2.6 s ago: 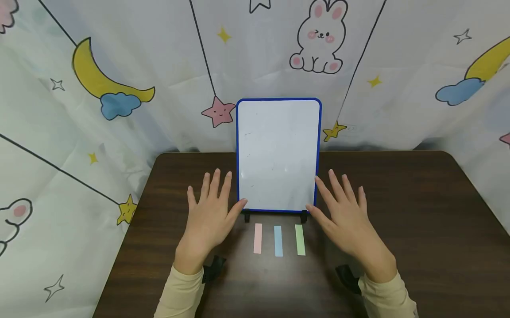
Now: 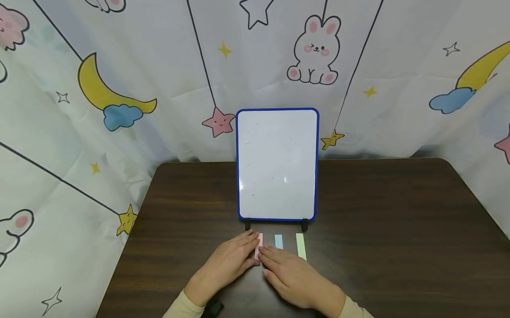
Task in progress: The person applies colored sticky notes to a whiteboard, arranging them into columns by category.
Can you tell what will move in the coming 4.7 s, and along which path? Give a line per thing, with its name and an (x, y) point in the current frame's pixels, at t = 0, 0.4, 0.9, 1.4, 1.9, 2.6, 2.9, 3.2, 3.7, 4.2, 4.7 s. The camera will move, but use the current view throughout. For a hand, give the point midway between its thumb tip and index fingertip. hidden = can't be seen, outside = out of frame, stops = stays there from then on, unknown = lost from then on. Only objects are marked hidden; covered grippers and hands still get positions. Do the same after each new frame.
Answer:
pink sticky note: (259, 246) (258, 247) (259, 247) (258, 245) (259, 244) (258, 243) (258, 242) (258, 241) (254, 236) (250, 220) (248, 197)
left hand: (261, 251) (261, 251) (261, 251) (262, 248) (261, 244) (262, 243) (262, 243) (261, 241) (258, 234) (251, 217) (248, 195)

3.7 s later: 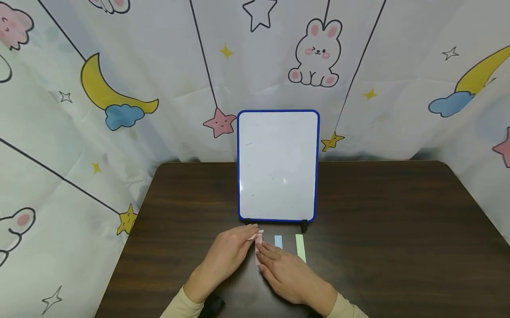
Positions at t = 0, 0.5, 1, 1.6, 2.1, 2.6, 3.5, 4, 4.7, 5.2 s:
pink sticky note: (255, 236) (251, 220) (249, 197) (248, 183) (247, 169) (252, 167) stops
left hand: (258, 234) (252, 218) (248, 195) (248, 179) (247, 164) (252, 162) (256, 165) stops

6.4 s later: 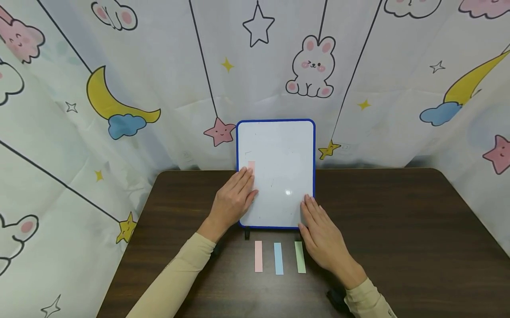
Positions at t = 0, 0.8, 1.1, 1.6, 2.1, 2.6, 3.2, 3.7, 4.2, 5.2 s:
left hand: (257, 185) (258, 193) (255, 206) (257, 235) (262, 255) (262, 259) (261, 259) (262, 255) (262, 258) (262, 253)
right hand: (302, 215) (303, 214) (297, 219) (286, 237) (272, 260) (263, 270) (262, 271) (264, 269) (264, 268) (259, 268)

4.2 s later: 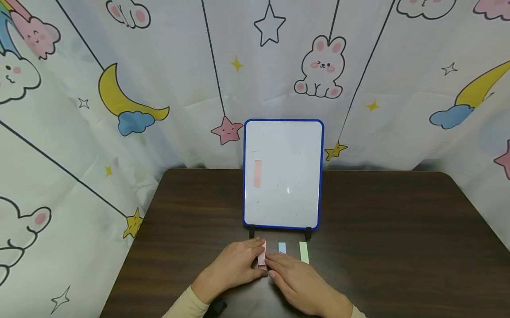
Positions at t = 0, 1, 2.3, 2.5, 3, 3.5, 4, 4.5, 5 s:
pink sticky note: (262, 254) (265, 250) (262, 246) (262, 245) (261, 244) (259, 239) (252, 221) (253, 207) (256, 199)
left hand: (267, 258) (267, 252) (265, 246) (265, 246) (263, 244) (261, 239) (254, 219) (254, 206) (256, 200)

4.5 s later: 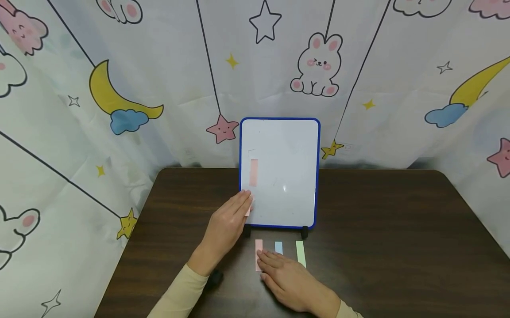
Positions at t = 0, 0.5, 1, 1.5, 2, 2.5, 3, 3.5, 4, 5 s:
right hand: (259, 269) (259, 268) (259, 268) (259, 269) (259, 268) (262, 263) (281, 239) (305, 217) stops

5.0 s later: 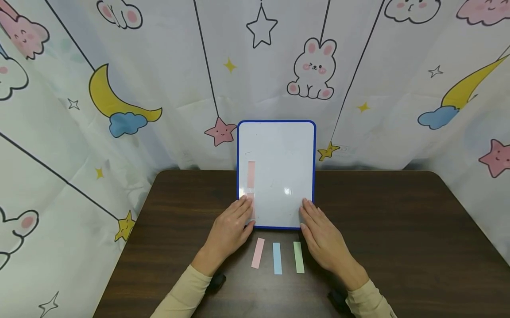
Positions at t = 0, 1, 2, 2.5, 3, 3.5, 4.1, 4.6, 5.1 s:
left hand: (254, 214) (275, 239) (282, 261) (282, 262) (281, 259) (282, 257) stops
right hand: (303, 219) (299, 230) (286, 268) (283, 271) (285, 268) (285, 265) (284, 266) (281, 268) (279, 269)

